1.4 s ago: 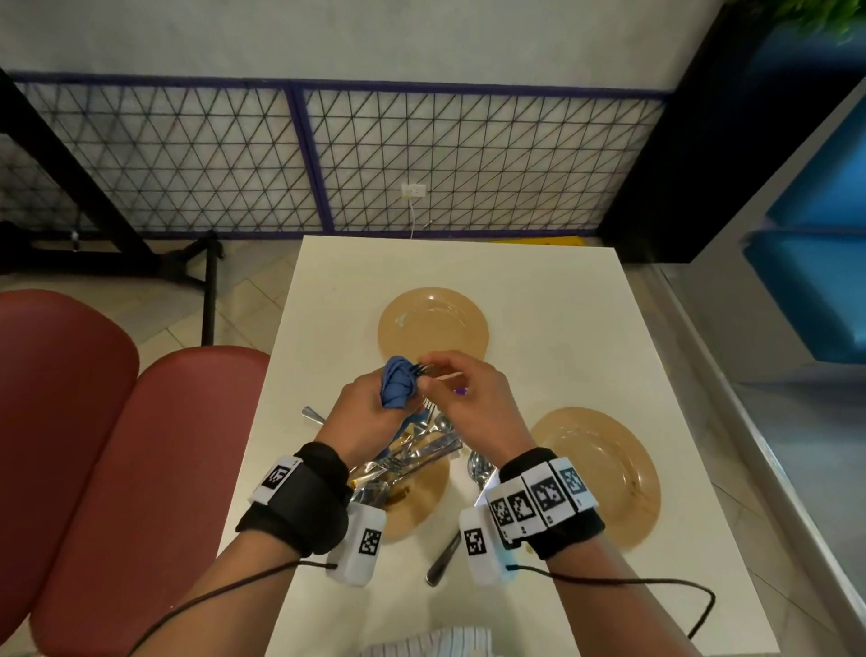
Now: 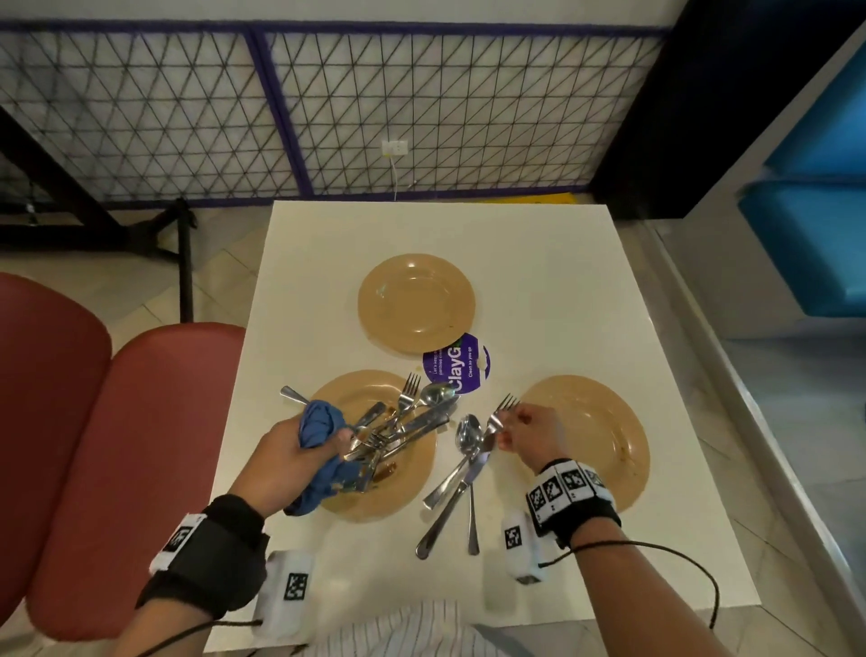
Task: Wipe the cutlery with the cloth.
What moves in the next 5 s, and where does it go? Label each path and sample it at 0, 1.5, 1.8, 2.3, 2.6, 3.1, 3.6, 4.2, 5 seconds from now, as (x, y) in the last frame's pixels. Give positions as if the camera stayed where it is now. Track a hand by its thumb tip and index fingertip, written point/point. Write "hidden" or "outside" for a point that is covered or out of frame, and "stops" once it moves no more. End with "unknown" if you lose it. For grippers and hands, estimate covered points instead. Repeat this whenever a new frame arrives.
blue cloth: (322, 444) (257, 459) (277, 446) (345, 412) (373, 413) (342, 402) (330, 392) (371, 404) (411, 446)
metal fork: (325, 412) (307, 420) (316, 404) (320, 355) (379, 409) (382, 423) (382, 409) (373, 395) (468, 396)
left hand: (348, 433)/(342, 435) (278, 443)/(276, 438) (289, 419)/(293, 410) (362, 400)/(368, 399) (367, 427)/(380, 427) (361, 421)/(355, 405) (317, 359)/(340, 356) (391, 374)/(394, 389) (433, 450)/(422, 459)
right hand: (501, 417)/(495, 421) (392, 444)/(389, 443) (385, 453)/(383, 452) (375, 446)/(380, 441) (411, 381)/(397, 357) (435, 417)/(428, 433) (397, 425)/(385, 433) (409, 410)/(400, 424) (507, 367)/(498, 371)

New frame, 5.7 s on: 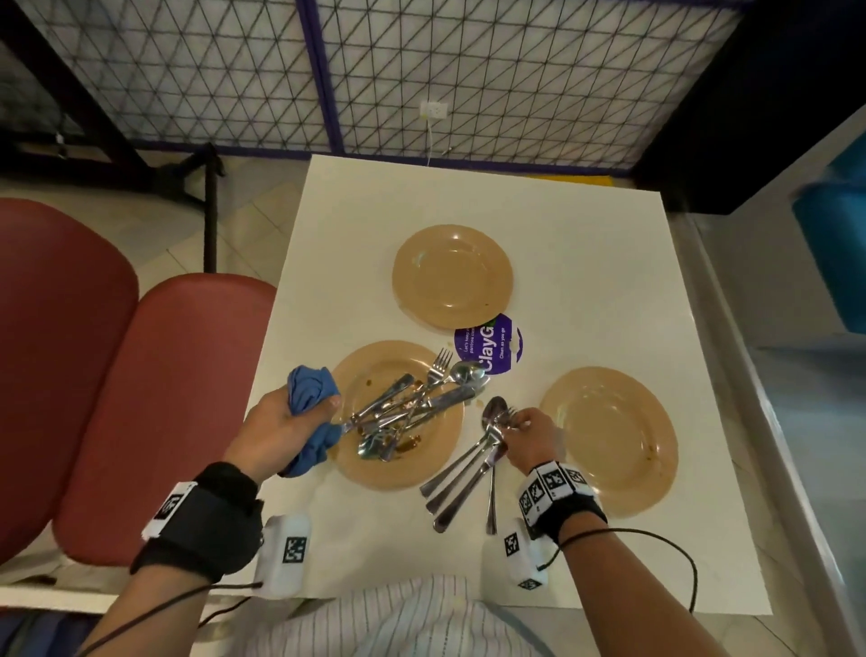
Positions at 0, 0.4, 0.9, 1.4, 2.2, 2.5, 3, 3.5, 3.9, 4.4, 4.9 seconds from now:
blue cloth: (311, 410) (301, 408) (288, 394) (289, 389) (392, 319) (347, 289) (403, 345) (435, 355) (380, 407) (326, 401) (293, 409)
metal fork: (422, 392) (422, 392) (415, 389) (404, 390) (403, 385) (417, 375) (405, 359) (445, 353) (506, 373) (472, 455) (443, 461)
left hand: (336, 404)/(331, 408) (330, 396)/(323, 402) (304, 402)/(295, 390) (301, 390)/(296, 345) (407, 324)/(405, 300) (357, 272)/(345, 251) (424, 341)/(421, 324) (453, 356)/(450, 346) (396, 405)/(396, 390) (339, 378)/(335, 364) (307, 383)/(303, 369)
right hand: (506, 432)/(505, 427) (441, 405)/(436, 422) (408, 395)/(419, 404) (413, 392)/(406, 402) (402, 379)/(401, 385) (412, 379)/(410, 385) (442, 330)/(439, 314) (467, 331)/(458, 335) (539, 337)/(534, 342) (499, 421)/(499, 410) (480, 367)/(483, 363)

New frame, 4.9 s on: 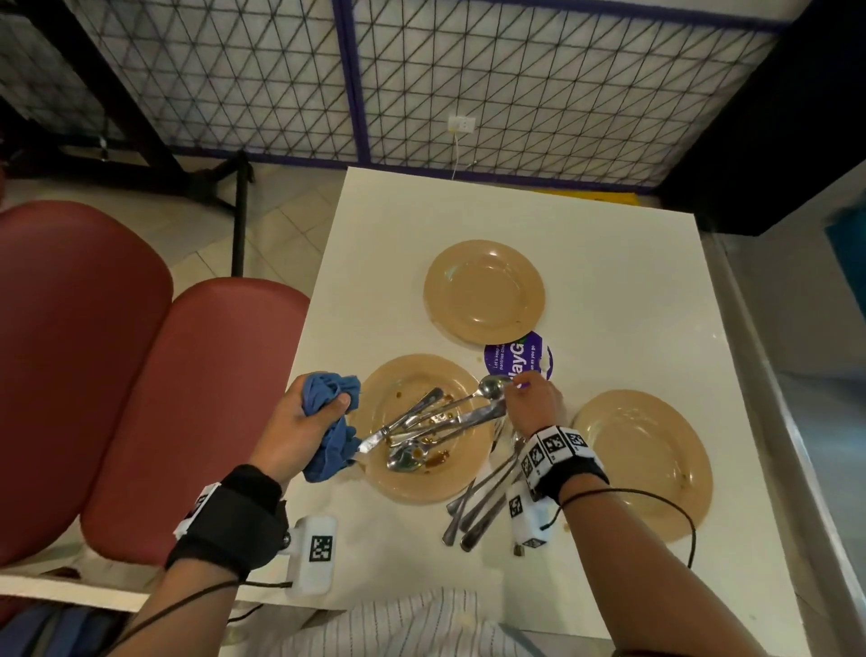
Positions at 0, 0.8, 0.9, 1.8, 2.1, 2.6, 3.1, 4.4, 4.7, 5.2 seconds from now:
blue cloth: (330, 420) (355, 405) (371, 398) (437, 372) (413, 389) (404, 358) (424, 341) (479, 437) (486, 441) (376, 425)
metal spoon: (455, 404) (446, 399) (446, 397) (450, 369) (438, 381) (439, 391) (447, 387) (516, 386) (521, 398) (514, 464)
left hand: (345, 395)/(341, 380) (369, 393)/(367, 368) (385, 390)/(385, 362) (451, 340)/(446, 330) (421, 348)/(417, 337) (431, 370)/(398, 325) (448, 335)/(408, 302) (506, 428)/(497, 433) (514, 435)/(497, 443) (401, 423)/(393, 408)
right hand: (512, 385)/(514, 381) (499, 372)/(499, 372) (495, 370)/(493, 361) (468, 388)/(454, 380) (448, 410)/(441, 419) (453, 408)/(441, 427) (460, 404)/(447, 418) (573, 330)/(561, 331) (568, 355)/(560, 357) (564, 416)/(555, 418)

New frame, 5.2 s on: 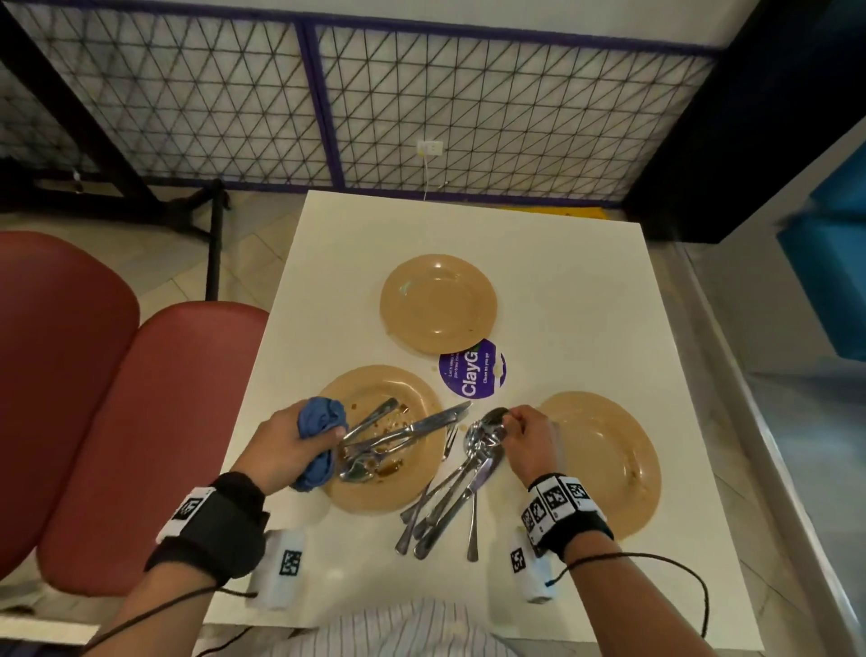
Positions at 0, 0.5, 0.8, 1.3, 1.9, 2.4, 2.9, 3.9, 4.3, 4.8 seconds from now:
blue cloth: (319, 435) (270, 430) (243, 429) (204, 423) (230, 405) (391, 366) (419, 343) (449, 411) (400, 453) (301, 430)
table knife: (363, 424) (363, 424) (328, 445) (324, 457) (350, 377) (405, 380) (452, 408) (500, 371) (518, 400) (462, 480)
left hand: (345, 431)/(337, 417) (290, 410)/(282, 397) (254, 401)/(250, 385) (213, 410)/(217, 398) (215, 405)/(239, 376) (392, 340)/(398, 339) (422, 313)/(423, 316) (473, 411)/(474, 413) (421, 456)/(421, 445) (321, 421)/(318, 401)
right hand: (510, 419)/(503, 421) (463, 421)/(460, 409) (376, 441)/(354, 420) (363, 439)/(352, 421) (374, 397)/(368, 387) (416, 425)/(413, 435) (457, 431)/(446, 444) (537, 326)/(518, 327) (559, 358)/(544, 359) (484, 434)/(495, 422)

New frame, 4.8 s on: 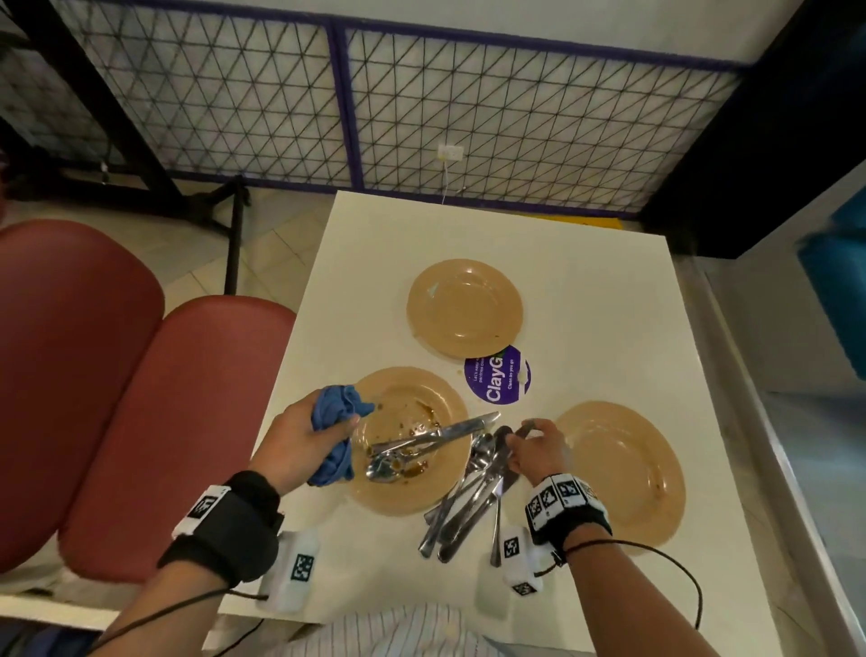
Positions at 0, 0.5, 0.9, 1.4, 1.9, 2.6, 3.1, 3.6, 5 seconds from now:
blue cloth: (336, 427) (317, 426) (322, 430) (318, 420) (404, 377) (440, 366) (487, 408) (485, 452) (334, 443)
metal spoon: (414, 455) (414, 455) (419, 465) (422, 450) (428, 416) (467, 409) (496, 417) (525, 419) hidden
left hand: (356, 419)/(352, 399) (336, 414)/(333, 398) (340, 418)/(336, 399) (323, 394)/(327, 385) (409, 373)/(398, 346) (450, 352)/(435, 338) (507, 404)/(501, 401) (509, 450)/(495, 459) (358, 434)/(353, 418)
right hand: (509, 439)/(519, 428) (445, 450)/(434, 432) (444, 465)/(434, 442) (439, 456)/(433, 466) (433, 429)/(419, 442) (478, 419)/(464, 443) (521, 437)/(514, 450) (572, 392)/(561, 401) (502, 424)/(502, 406)

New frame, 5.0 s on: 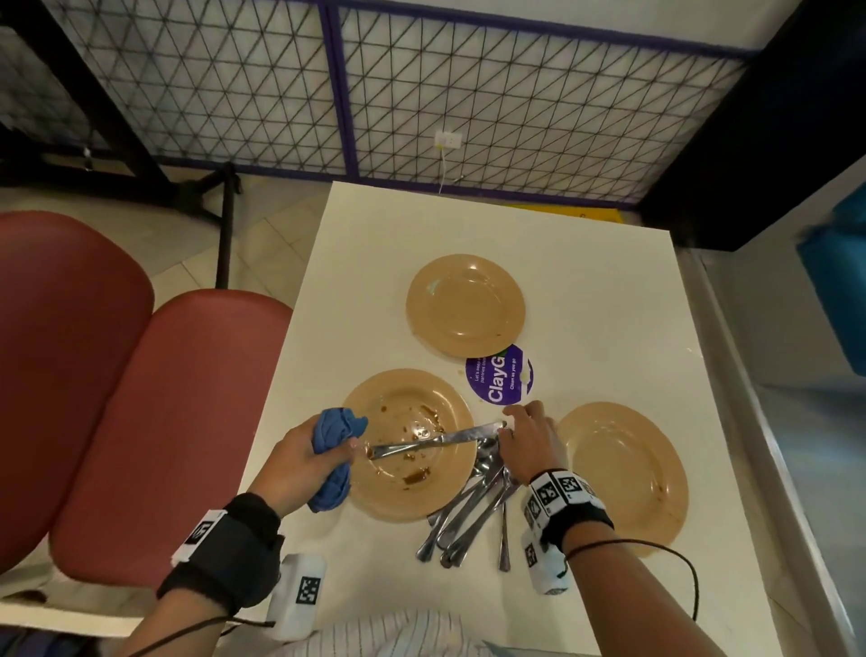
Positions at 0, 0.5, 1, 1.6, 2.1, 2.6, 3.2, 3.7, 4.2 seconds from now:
blue cloth: (334, 451) (326, 425) (436, 400) (415, 375) (434, 369) (448, 381) (453, 422) (465, 445) (383, 446)
table knife: (438, 440) (428, 428) (435, 395) (430, 406) (445, 393) (446, 363) (506, 370) (511, 403) (502, 477)
left hand: (359, 442)/(354, 424) (344, 417)/(342, 385) (466, 398)/(464, 380) (414, 353)/(425, 350) (438, 336)/(436, 336) (462, 356)/(461, 352) (476, 419)/(471, 417) (489, 440)/(471, 443) (412, 435)/(400, 432)
right hand: (506, 427)/(505, 408) (487, 411)/(486, 415) (453, 372)/(454, 380) (444, 450)/(437, 463) (456, 439)/(463, 466) (458, 430)/(452, 447) (555, 333)/(531, 341) (556, 370)/(538, 380) (540, 429)/(528, 441)

